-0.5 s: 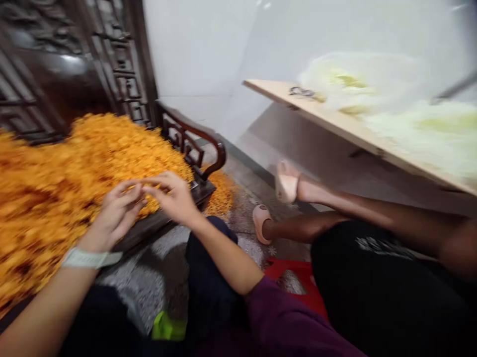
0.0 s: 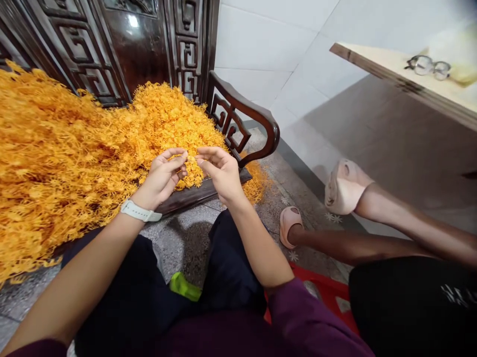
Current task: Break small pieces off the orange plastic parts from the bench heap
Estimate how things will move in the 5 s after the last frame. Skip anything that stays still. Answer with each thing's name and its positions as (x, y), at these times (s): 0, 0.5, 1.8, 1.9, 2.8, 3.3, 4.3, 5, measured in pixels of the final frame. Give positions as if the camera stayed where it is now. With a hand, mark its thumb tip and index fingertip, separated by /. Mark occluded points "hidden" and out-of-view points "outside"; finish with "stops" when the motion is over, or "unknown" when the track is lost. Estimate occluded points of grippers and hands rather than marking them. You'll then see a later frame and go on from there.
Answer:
left hand: (190, 158)/(182, 152) (189, 154)/(183, 154) (188, 149)/(190, 154) (187, 150)/(191, 153) (185, 146)/(183, 159) (184, 146)/(188, 164) (184, 146)/(190, 161) (185, 148)/(187, 156)
right hand: (196, 160)/(198, 152) (200, 158)/(205, 153) (195, 156)/(200, 155) (192, 158)/(197, 157) (188, 164)/(197, 152) (189, 164)/(194, 160) (189, 165)/(190, 160) (188, 166)/(195, 157)

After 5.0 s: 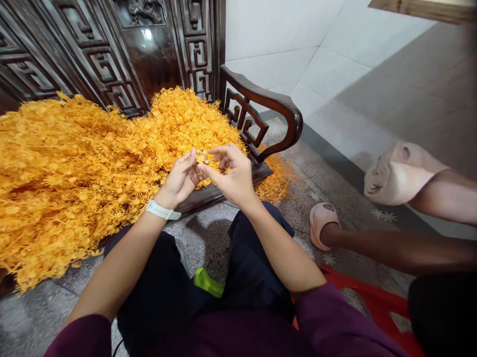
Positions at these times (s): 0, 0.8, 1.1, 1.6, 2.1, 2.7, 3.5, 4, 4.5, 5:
left hand: (198, 148)/(201, 156) (203, 155)/(198, 161) (201, 161)/(194, 167) (200, 156)/(201, 162) (199, 156)/(197, 158) (201, 162)/(200, 156) (203, 160)/(199, 150) (205, 164)/(200, 154) (205, 161)/(202, 153) (203, 162)/(197, 152)
right hand: (201, 165)/(208, 156) (199, 169)/(200, 156) (198, 172)/(200, 162) (200, 169)/(202, 160) (204, 163)/(203, 155) (204, 163)/(206, 161) (206, 160)/(205, 149) (207, 161)/(206, 152) (207, 160)/(204, 150) (203, 163)/(204, 155)

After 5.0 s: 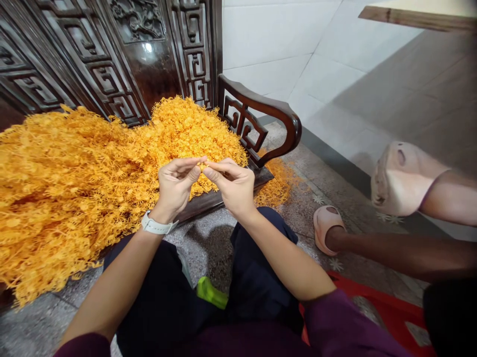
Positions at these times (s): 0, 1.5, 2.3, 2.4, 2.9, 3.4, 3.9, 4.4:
right hand: (203, 172)/(205, 164) (207, 168)/(211, 169) (209, 168)/(208, 166) (207, 169)/(207, 166) (211, 164)/(209, 164) (209, 168)/(210, 167) (207, 171)/(208, 168) (207, 171)/(208, 168)

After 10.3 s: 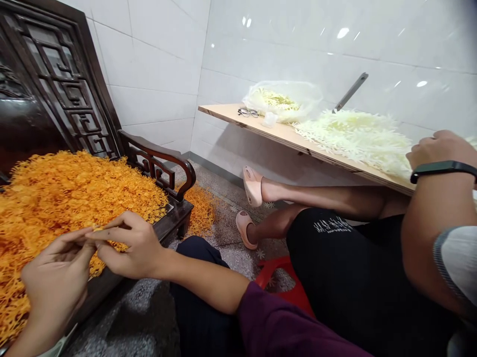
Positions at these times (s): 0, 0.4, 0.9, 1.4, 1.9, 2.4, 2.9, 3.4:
small orange plastic part: (97, 231) (106, 226) (109, 228) (102, 241) (104, 228) (94, 233) (96, 237) (96, 239)
right hand: (93, 249)/(87, 241) (103, 231)/(102, 225) (103, 230)/(111, 220) (96, 240)/(108, 227) (99, 235)/(107, 221) (94, 245)/(98, 226) (98, 242)/(99, 234) (101, 243)/(99, 238)

